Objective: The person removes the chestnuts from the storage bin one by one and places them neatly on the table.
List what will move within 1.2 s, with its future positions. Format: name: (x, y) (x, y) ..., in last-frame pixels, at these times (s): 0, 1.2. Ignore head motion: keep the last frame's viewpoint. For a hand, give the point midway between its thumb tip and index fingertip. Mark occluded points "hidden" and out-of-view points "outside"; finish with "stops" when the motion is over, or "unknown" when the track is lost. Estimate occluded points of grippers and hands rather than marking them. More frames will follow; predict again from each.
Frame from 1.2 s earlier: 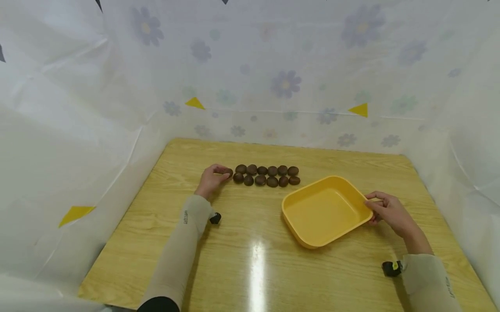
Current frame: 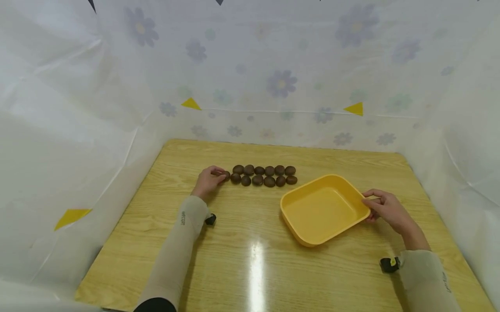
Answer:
yellow plastic storage bin: (324, 209) (345, 203)
right hand: (364, 198) (392, 196)

